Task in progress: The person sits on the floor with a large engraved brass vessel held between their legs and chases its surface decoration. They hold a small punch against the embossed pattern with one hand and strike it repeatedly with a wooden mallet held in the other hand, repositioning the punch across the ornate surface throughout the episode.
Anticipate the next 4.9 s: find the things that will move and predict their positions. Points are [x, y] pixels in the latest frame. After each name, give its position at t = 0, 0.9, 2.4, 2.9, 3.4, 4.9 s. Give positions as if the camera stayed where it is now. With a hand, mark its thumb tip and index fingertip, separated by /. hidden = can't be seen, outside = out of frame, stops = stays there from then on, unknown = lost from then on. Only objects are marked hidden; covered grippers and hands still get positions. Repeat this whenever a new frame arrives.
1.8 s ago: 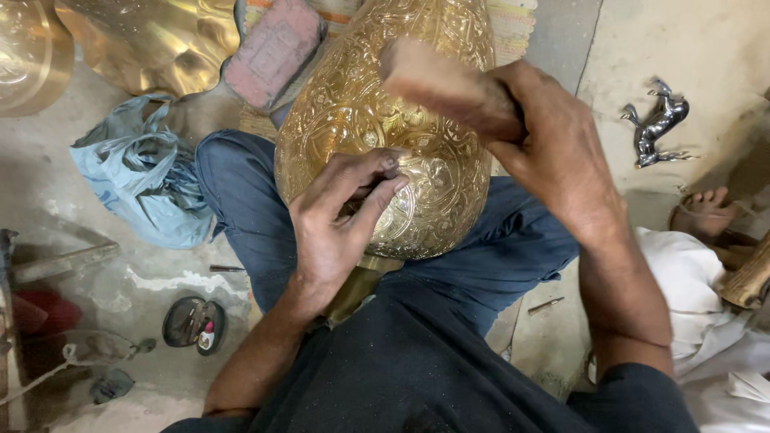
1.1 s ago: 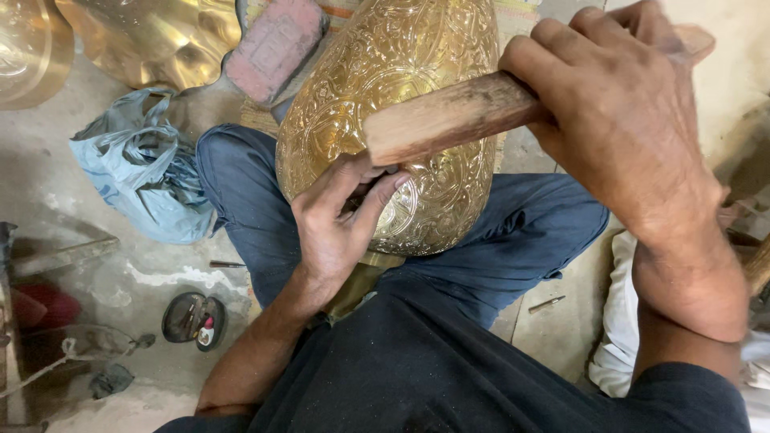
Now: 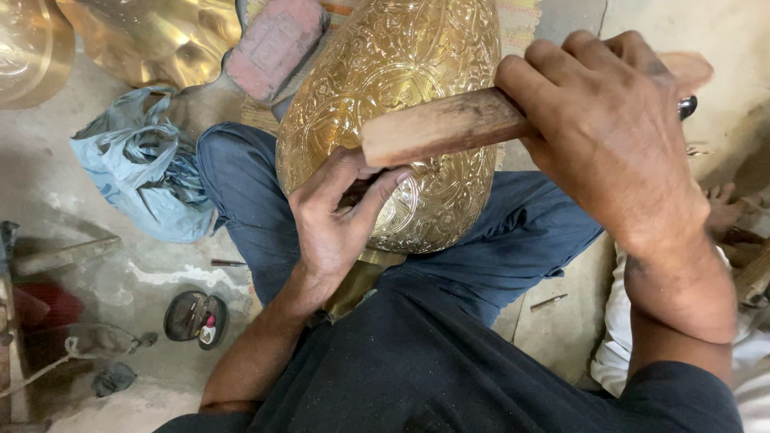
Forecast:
wooden stick mallet: [529, 108] [511, 102] [519, 97] [512, 83] [513, 100] [512, 92]
small metal punch: [390, 168] [393, 159] [397, 152] [395, 151] stops
left hand: [401, 176]/[383, 160] [401, 169]/[385, 140] [407, 166]/[395, 150] [403, 167]/[388, 135] [402, 171]/[395, 137] [400, 170]/[385, 138]
right hand: [522, 106]/[515, 76] [506, 117]/[518, 80] [517, 114]/[531, 81] [501, 117]/[523, 73] [513, 121]/[530, 81] [503, 120]/[522, 76]

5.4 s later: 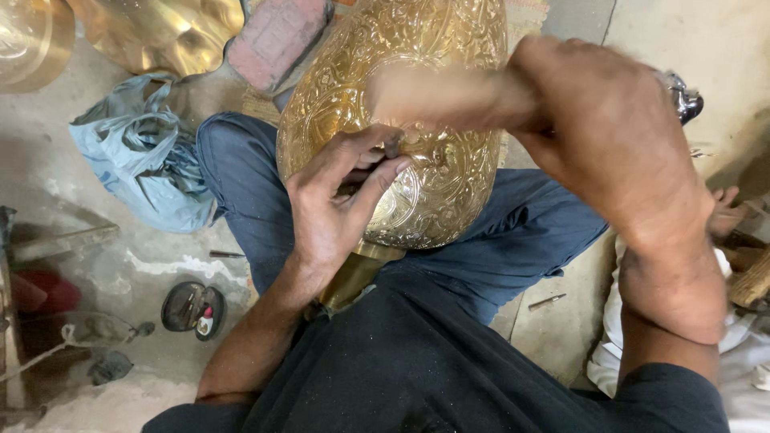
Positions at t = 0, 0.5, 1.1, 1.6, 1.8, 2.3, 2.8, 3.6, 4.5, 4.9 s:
wooden stick mallet: [511, 99] [530, 102] [520, 101] [521, 94] [520, 86] [538, 97] [539, 96] [513, 97] [512, 97] [510, 90]
right hand: [511, 123]/[532, 80] [530, 109]/[528, 73] [516, 114]/[520, 77] [528, 115]/[534, 73] [510, 111]/[536, 68] [531, 98]/[539, 64] [536, 101]/[544, 76] [512, 119]/[531, 77] [507, 122]/[529, 77] [501, 122]/[529, 81]

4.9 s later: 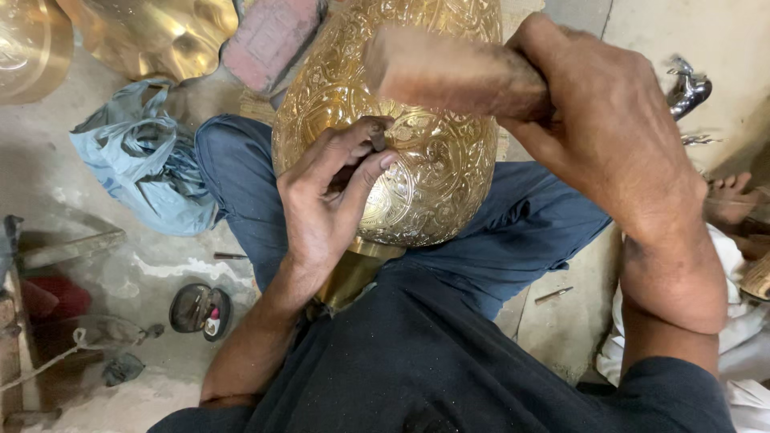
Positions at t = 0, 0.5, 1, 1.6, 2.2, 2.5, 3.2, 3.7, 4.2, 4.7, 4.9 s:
wooden stick mallet: [505, 82] [513, 91] [522, 59] [524, 79] [526, 82] [511, 80] [504, 76] [508, 86] [519, 68] [504, 60] [515, 76]
left hand: [390, 159]/[374, 127] [394, 157]/[379, 129] [397, 158]/[386, 124] [396, 153]/[376, 119] [397, 152]/[381, 118] [397, 153]/[381, 120] [395, 152]/[384, 118] [397, 150]/[378, 117] [397, 150]/[383, 119] [397, 149]/[381, 113] [394, 151]/[377, 117]
right hand: [497, 115]/[524, 72] [499, 109]/[512, 62] [509, 101]/[534, 45] [519, 99]/[523, 60] [515, 88]/[523, 49] [516, 95]/[525, 62] [502, 104]/[522, 58] [495, 108]/[504, 59] [510, 78]/[520, 45] [496, 88]/[525, 46] [508, 91]/[521, 57]

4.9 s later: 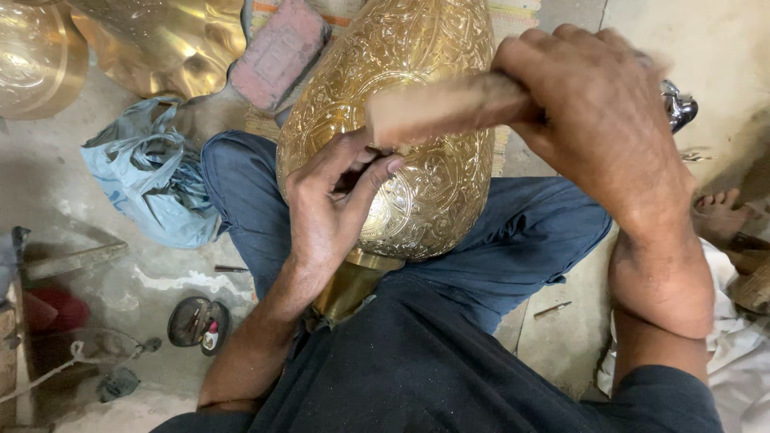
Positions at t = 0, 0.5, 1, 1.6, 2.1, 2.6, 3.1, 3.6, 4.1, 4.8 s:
wooden stick mallet: [508, 96] [497, 82] [499, 88] [514, 97] [511, 93] [546, 101] [548, 151] [521, 170] [531, 147] [541, 186]
small metal punch: [386, 152] [387, 145] [386, 145] [384, 153] [382, 148] [216, 109] [255, 86] [288, 67] [277, 94] [269, 122]
left hand: [393, 165]/[377, 133] [394, 165]/[381, 132] [392, 167]/[379, 135] [392, 162]/[374, 131] [393, 162]/[375, 127] [236, 116]/[227, 110] [307, 94]/[330, 90] [297, 63]/[308, 71] [286, 92]/[295, 95] [284, 138]/[268, 126]
right hand: [501, 110]/[513, 79] [491, 115]/[513, 68] [496, 121]/[515, 76] [511, 106]/[511, 71] [501, 103]/[512, 71] [511, 110]/[539, 98] [515, 136]/[530, 133] [498, 149]/[513, 133] [507, 125]/[501, 128] [513, 173]/[524, 171]

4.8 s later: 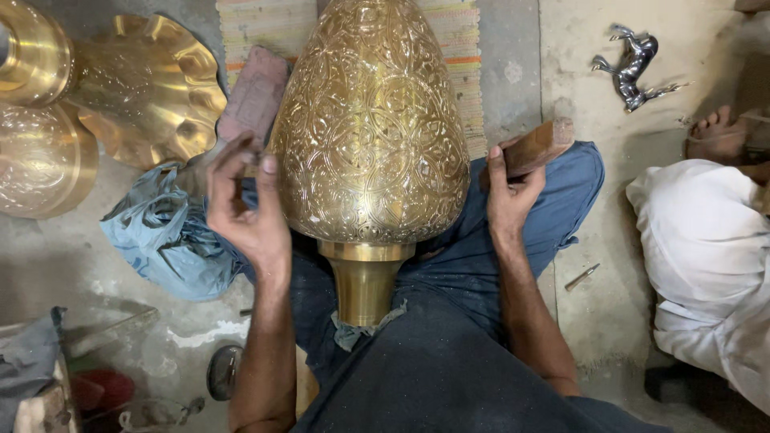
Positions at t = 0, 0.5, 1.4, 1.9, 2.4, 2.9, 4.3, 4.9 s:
wooden stick mallet: [527, 152] [499, 141] [488, 40] [494, 56] [502, 61] [487, 55] [487, 48] [509, 67]
small metal punch: [253, 150] [369, 150] [377, 137] [381, 148] [384, 149] [380, 140] [382, 143] [382, 150]
left hand: [269, 161]/[253, 155] [376, 163]/[360, 148] [391, 154]/[370, 129] [392, 155]/[370, 129] [394, 156]/[374, 137] [390, 155]/[372, 127] stops
right hand: [496, 147]/[507, 144] [476, 151]/[503, 127] [470, 64]/[467, 19] [477, 70]/[471, 23] [481, 73]/[490, 46] [492, 73]/[495, 35] [495, 77]/[492, 38] [504, 76]/[506, 45]

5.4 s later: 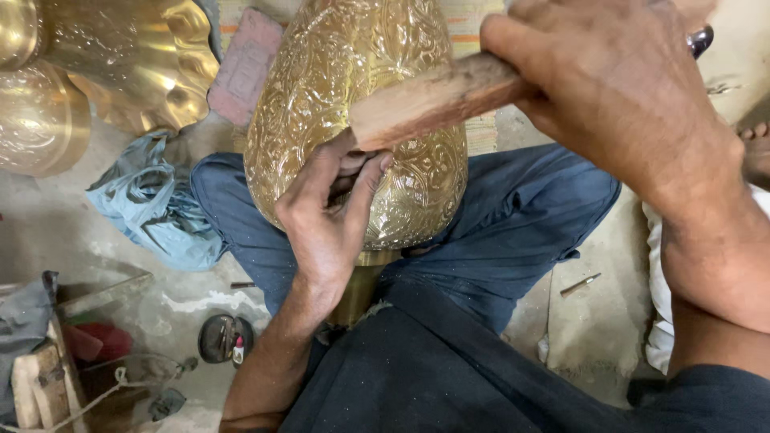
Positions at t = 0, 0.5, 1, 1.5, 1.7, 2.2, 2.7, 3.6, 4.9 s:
wooden stick mallet: [517, 72] [498, 59] [521, 79] [522, 80] [522, 81] [503, 71] [517, 84] [494, 62] [511, 92]
small metal punch: [368, 154] [366, 141] [369, 152] [369, 157] [369, 155] [365, 144] [367, 163] [367, 146] [365, 170]
left hand: [381, 159]/[358, 130] [377, 158]/[357, 129] [380, 160]/[360, 131] [376, 162]/[358, 138] [377, 165]/[357, 136] [376, 161]/[355, 130] [376, 165]/[357, 141] [374, 163]/[355, 137] [379, 166]/[360, 151]
right hand: [501, 78]/[515, 50] [508, 82]/[518, 45] [513, 77]/[520, 60] [511, 72]/[520, 61] [522, 80]/[521, 54] [515, 71]/[521, 55] [510, 92]/[512, 61] [509, 83]/[516, 61] [496, 92]/[515, 75]

